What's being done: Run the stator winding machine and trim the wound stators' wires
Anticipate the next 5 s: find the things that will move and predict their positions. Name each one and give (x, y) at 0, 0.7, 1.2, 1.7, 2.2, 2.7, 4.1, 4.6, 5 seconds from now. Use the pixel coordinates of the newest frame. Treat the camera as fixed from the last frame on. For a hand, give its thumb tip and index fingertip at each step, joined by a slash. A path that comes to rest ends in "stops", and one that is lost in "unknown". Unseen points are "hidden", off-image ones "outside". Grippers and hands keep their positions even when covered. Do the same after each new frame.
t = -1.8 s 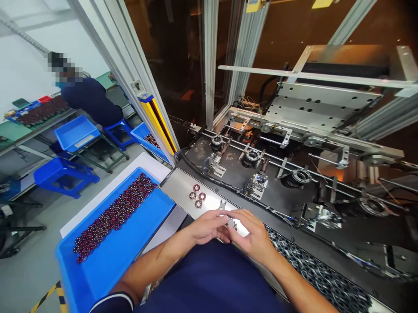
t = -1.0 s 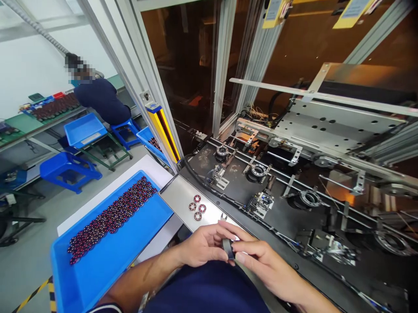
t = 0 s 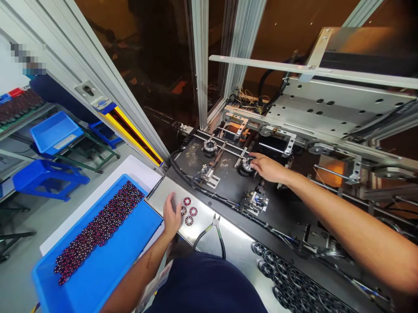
dark metal stator core: (265, 268) (265, 268) (265, 268) (270, 277) (224, 251) (214, 247) (299, 187) stops
left hand: (179, 202)/(173, 194) (179, 202)/(174, 194) (178, 208)/(173, 198) (212, 234)/(209, 215) (220, 256)/(226, 240) (212, 261)/(218, 238) (176, 202)/(171, 195) (176, 202)/(171, 195) (174, 208)/(169, 198)
right hand: (246, 168)/(245, 165) (265, 177)/(248, 167) (287, 230)/(282, 209) (268, 286)/(262, 275) (227, 261)/(223, 250) (226, 260)/(215, 251) (305, 191)/(301, 192) (308, 193)/(302, 189) (332, 209)/(303, 194)

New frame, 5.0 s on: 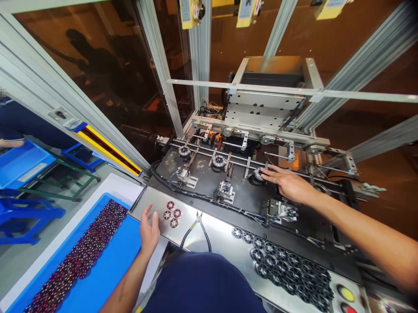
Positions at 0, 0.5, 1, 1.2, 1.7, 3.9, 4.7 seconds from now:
dark metal stator core: (257, 255) (257, 255) (230, 255) (211, 240) (202, 241) (316, 189) hidden
left hand: (156, 212)/(152, 205) (169, 223)/(167, 212) (204, 239)/(204, 230) (205, 242)/(211, 233) (201, 249)/(204, 232) (159, 211)/(157, 206) (160, 211)/(158, 206)
right hand: (281, 184)/(261, 177) (269, 266)/(264, 257) (229, 260)/(228, 257) (213, 248)/(211, 240) (210, 252)/(201, 243) (315, 191)/(315, 186) (305, 189)/(289, 179)

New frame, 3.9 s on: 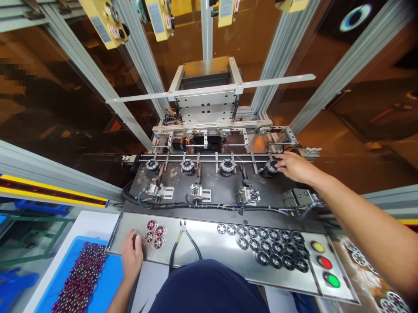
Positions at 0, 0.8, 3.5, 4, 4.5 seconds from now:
left hand: (139, 238)/(137, 232) (139, 237)/(138, 232) (147, 232)/(142, 224) stops
right hand: (272, 168)/(272, 163) (262, 170)/(248, 164) unknown

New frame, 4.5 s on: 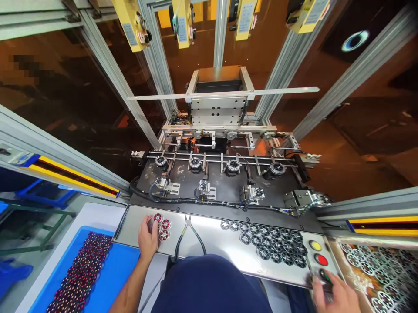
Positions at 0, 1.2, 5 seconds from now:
right hand: (314, 278)/(324, 264) (307, 261)/(315, 253) unknown

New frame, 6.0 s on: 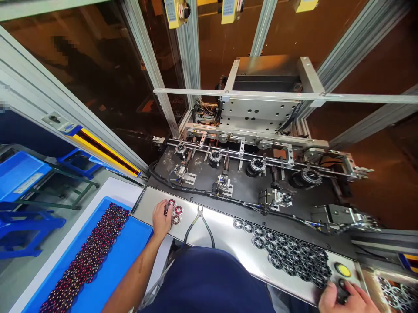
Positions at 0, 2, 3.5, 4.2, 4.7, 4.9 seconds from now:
left hand: (171, 206)/(170, 202) (171, 207)/(170, 202) (167, 206)/(165, 201) (147, 193)/(148, 189) (180, 159)/(181, 150) (179, 159)/(182, 151)

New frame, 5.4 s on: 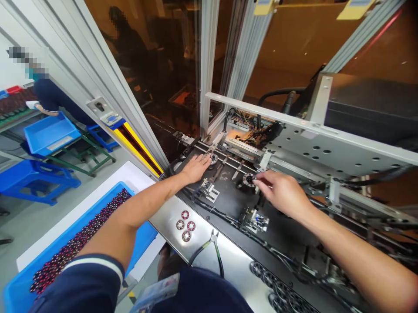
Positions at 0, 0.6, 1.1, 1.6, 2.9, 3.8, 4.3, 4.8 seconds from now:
left hand: (201, 171)/(212, 161) (224, 183)/(225, 171) (249, 198)/(254, 182) (243, 200)/(254, 183) (290, 228)/(314, 217) (351, 249)/(344, 234) (365, 273)/(401, 264) (365, 271)/(402, 265)
right hand: (251, 180)/(250, 178) (252, 186)/(254, 184) (251, 174)/(254, 172) (255, 170)/(256, 169) (306, 197)/(309, 197) outside (393, 254)/(396, 255) (412, 246)/(409, 246)

